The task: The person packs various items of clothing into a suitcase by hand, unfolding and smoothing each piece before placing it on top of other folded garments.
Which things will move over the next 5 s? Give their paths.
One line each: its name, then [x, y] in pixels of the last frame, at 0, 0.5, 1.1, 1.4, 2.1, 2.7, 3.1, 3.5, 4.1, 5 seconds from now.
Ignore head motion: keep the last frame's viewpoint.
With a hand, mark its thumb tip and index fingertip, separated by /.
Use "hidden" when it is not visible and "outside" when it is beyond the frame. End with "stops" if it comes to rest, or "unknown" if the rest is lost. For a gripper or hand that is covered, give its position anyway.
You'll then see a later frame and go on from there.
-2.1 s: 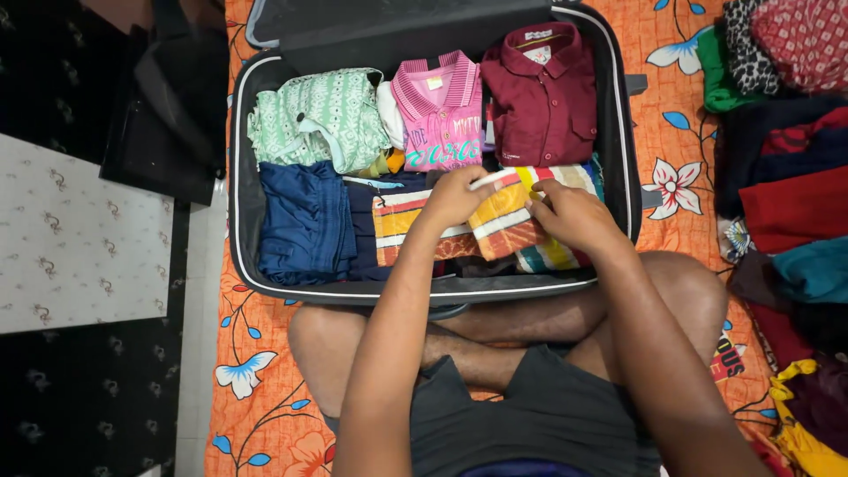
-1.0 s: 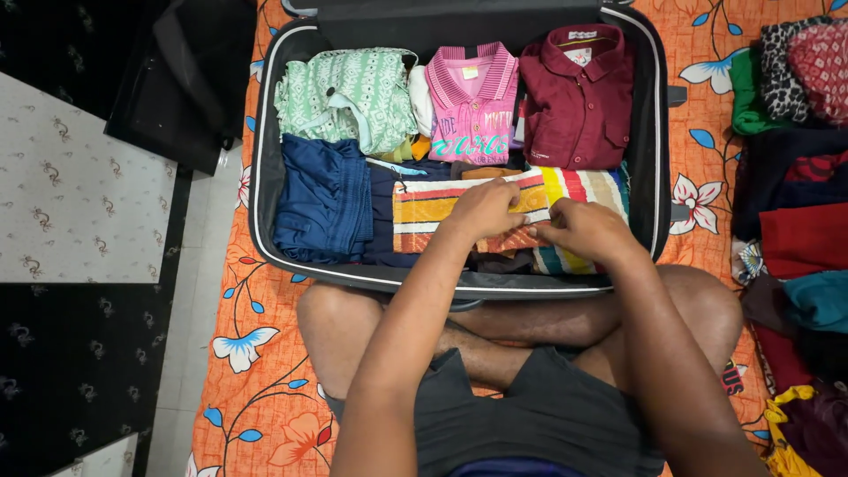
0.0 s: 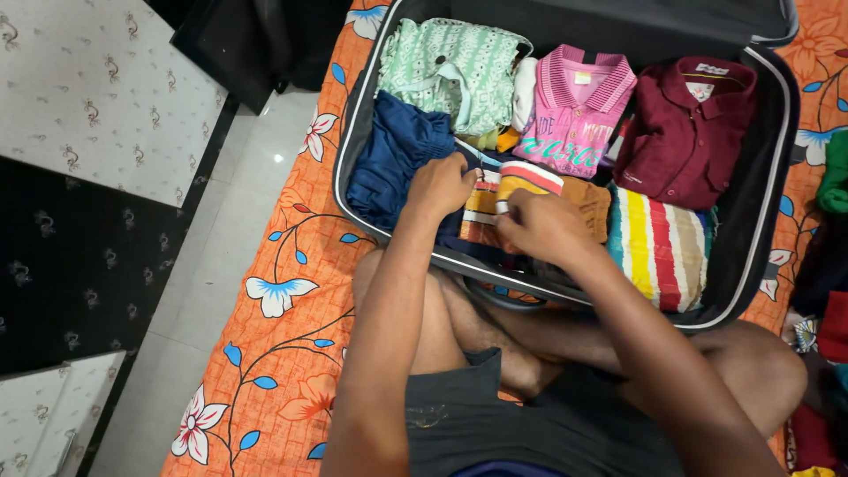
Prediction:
orange, yellow and white striped patterned cloth: [506, 201] [496, 213] [510, 205] [507, 206] [539, 195] [578, 225] [589, 231] stops
red polo shirt with white trim: [835, 339] [835, 339] [835, 339] [835, 339] [835, 339] [835, 339] [835, 339] [835, 339] [835, 339] outside
left hand: [477, 174]/[462, 170] [481, 201]/[467, 176] [476, 193]/[476, 165] [480, 198]/[464, 172] [514, 186]/[516, 162] [498, 159]/[488, 161] [508, 173]/[492, 165] [502, 195]/[486, 179] stops
right hand: [502, 223]/[514, 221] [533, 191]/[546, 182] [536, 209]/[550, 173] [527, 215]/[552, 171] [560, 192]/[551, 174] [597, 216]/[600, 197] [569, 254]/[577, 196] [582, 267]/[598, 211] [847, 330]/outside [825, 316]/outside

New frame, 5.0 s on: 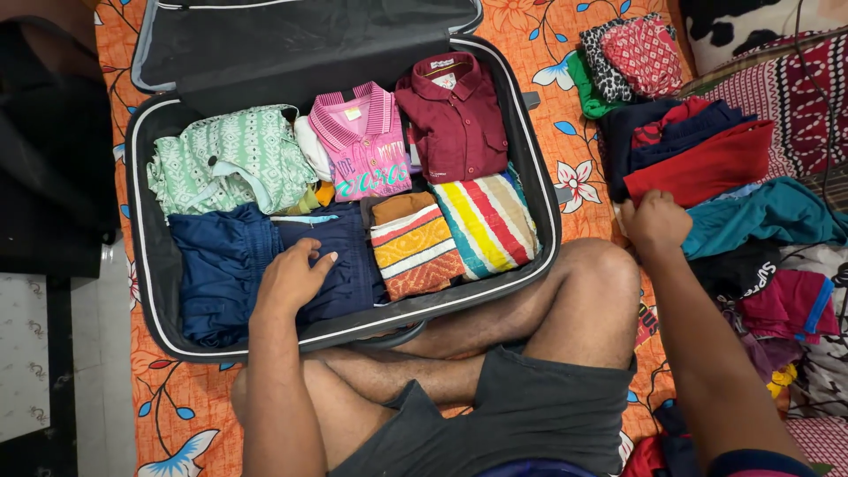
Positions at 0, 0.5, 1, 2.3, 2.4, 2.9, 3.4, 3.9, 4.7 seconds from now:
red polo shirt with white trim: [702, 164] [700, 174] hidden [455, 284] [447, 286] [443, 351] [454, 269] [486, 331] [501, 246]
left hand: [332, 257]/[315, 245] [331, 257]/[314, 245] [329, 251]/[313, 246] [448, 266]/[431, 216] [426, 250]/[423, 222] [468, 245]/[448, 230] [303, 260]/[285, 238] [325, 250]/[312, 232] [335, 228]/[331, 208]
right hand: [627, 200]/[651, 203] [707, 177]/[695, 185] unknown

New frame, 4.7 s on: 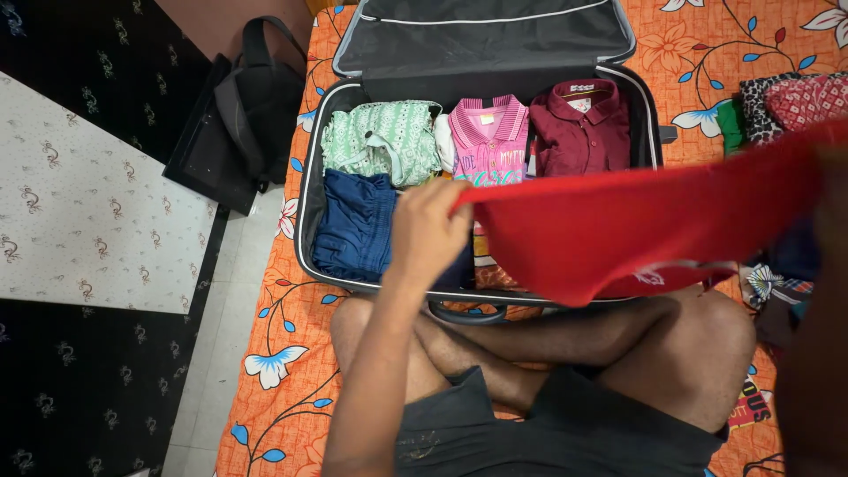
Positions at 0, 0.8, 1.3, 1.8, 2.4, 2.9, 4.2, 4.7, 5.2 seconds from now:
red polo shirt with white trim: [629, 225] [527, 182] [515, 198] [512, 191] [514, 191] [514, 194] [524, 195] [519, 199] [512, 213]
left hand: [465, 202]/[468, 185] [403, 244]/[410, 231] [402, 258]/[405, 248] [407, 225]/[404, 218] [430, 246]/[420, 234] [433, 234]/[412, 228] [417, 188]/[415, 173] [405, 185]/[406, 176] [405, 192]/[412, 189]
right hand: [734, 88]/[751, 67] [632, 258]/[636, 249] [607, 247]/[602, 229] [580, 198]/[583, 181] [540, 237]/[548, 226] [549, 211]/[560, 207] [616, 105]/[617, 92] [617, 134]/[619, 130] [611, 215]/[598, 203]

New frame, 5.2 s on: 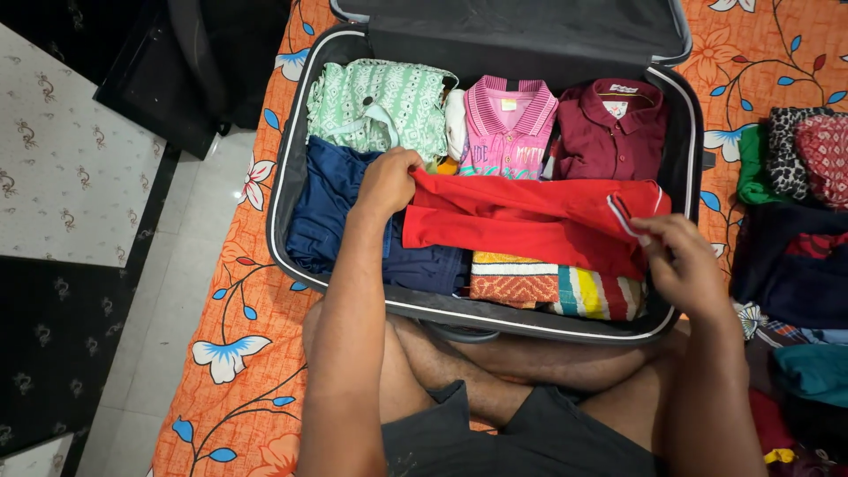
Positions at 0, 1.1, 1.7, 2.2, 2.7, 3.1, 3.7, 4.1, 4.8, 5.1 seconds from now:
left hand: [411, 174]/[419, 171] [435, 196]/[442, 185] [420, 192]/[421, 181] [508, 246]/[499, 188] [467, 225]/[433, 171] [430, 188]/[416, 173] [427, 189]/[419, 165] [435, 179]/[424, 182] [432, 172]/[420, 160] [441, 162]/[432, 148]
right hand: [646, 241]/[634, 225] [573, 229]/[579, 205] [562, 236]/[550, 193] [556, 239]/[551, 191] [555, 238]/[549, 191] [560, 239]/[554, 191] [559, 238]/[554, 190] [561, 238]/[555, 190] [553, 233]/[553, 188] [505, 237]/[523, 184]

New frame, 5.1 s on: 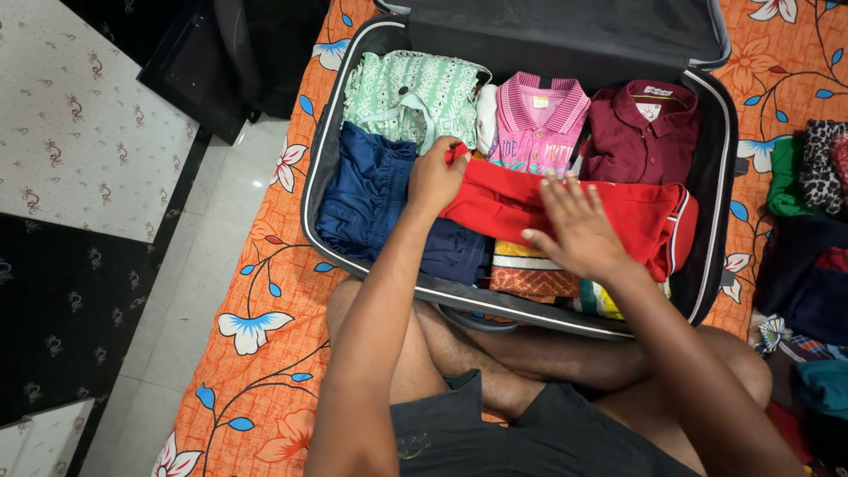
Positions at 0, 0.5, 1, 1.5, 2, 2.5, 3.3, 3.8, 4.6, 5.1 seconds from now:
red polo shirt with white trim: [556, 215] [559, 208] [607, 211] [624, 212] [634, 209] [631, 202] [626, 218] [613, 215] [696, 267] [596, 262]
left hand: [467, 155]/[458, 142] [482, 152]/[477, 135] [657, 181]/[652, 158] [603, 246]/[623, 221] [622, 231]/[620, 228] [636, 246]/[629, 230] [573, 216]/[547, 183] [571, 212]/[558, 169] [671, 306]/[665, 274] [567, 252]/[575, 235]
right hand: [527, 233]/[547, 181] [575, 193]/[585, 159] [686, 166]/[659, 167] [633, 191]/[652, 170] [654, 182]/[641, 172] [640, 209]/[657, 159] [682, 224]/[736, 187] [624, 225]/[670, 193] [772, 281]/[684, 228] [711, 281]/[642, 245]

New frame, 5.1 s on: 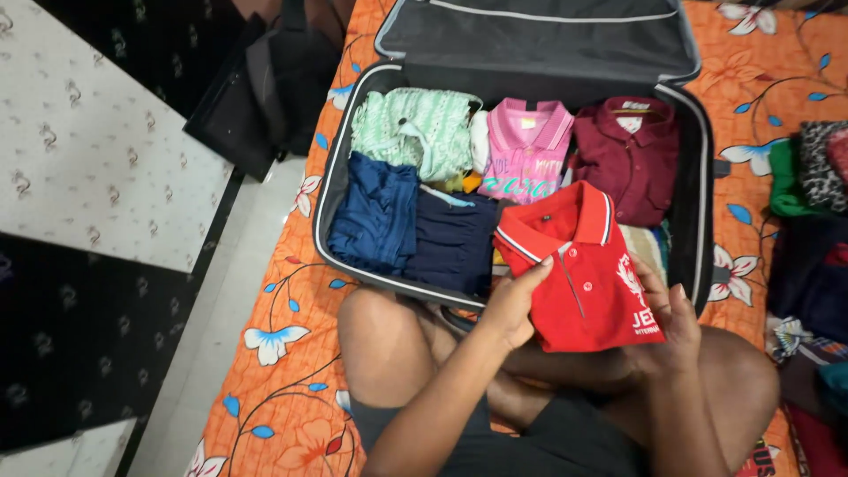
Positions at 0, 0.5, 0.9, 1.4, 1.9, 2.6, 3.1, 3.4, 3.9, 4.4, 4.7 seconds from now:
red polo shirt with white trim: [578, 272] [468, 219] [458, 238] stops
plain navy blue garment: [815, 291] [815, 291] [815, 291] [815, 291] [815, 291] outside outside outside [568, 219] [569, 225] [568, 204]
left hand: [548, 262]/[557, 248] [452, 205]/[462, 201] [444, 220]/[425, 214] [485, 280]/[489, 217] [451, 204]/[437, 183] [452, 206]/[441, 189] [455, 205]/[444, 188] [456, 205]/[446, 188] [451, 203]/[440, 185] [462, 212]/[452, 194] [560, 284]/[545, 230]
right hand: [685, 283]/[625, 256] [656, 273]/[623, 260] [652, 276]/[622, 261] [646, 284]/[624, 268] [749, 321]/[739, 308] outside outside outside [614, 300]/[613, 254] [577, 295]/[578, 268] [578, 270]/[574, 255]

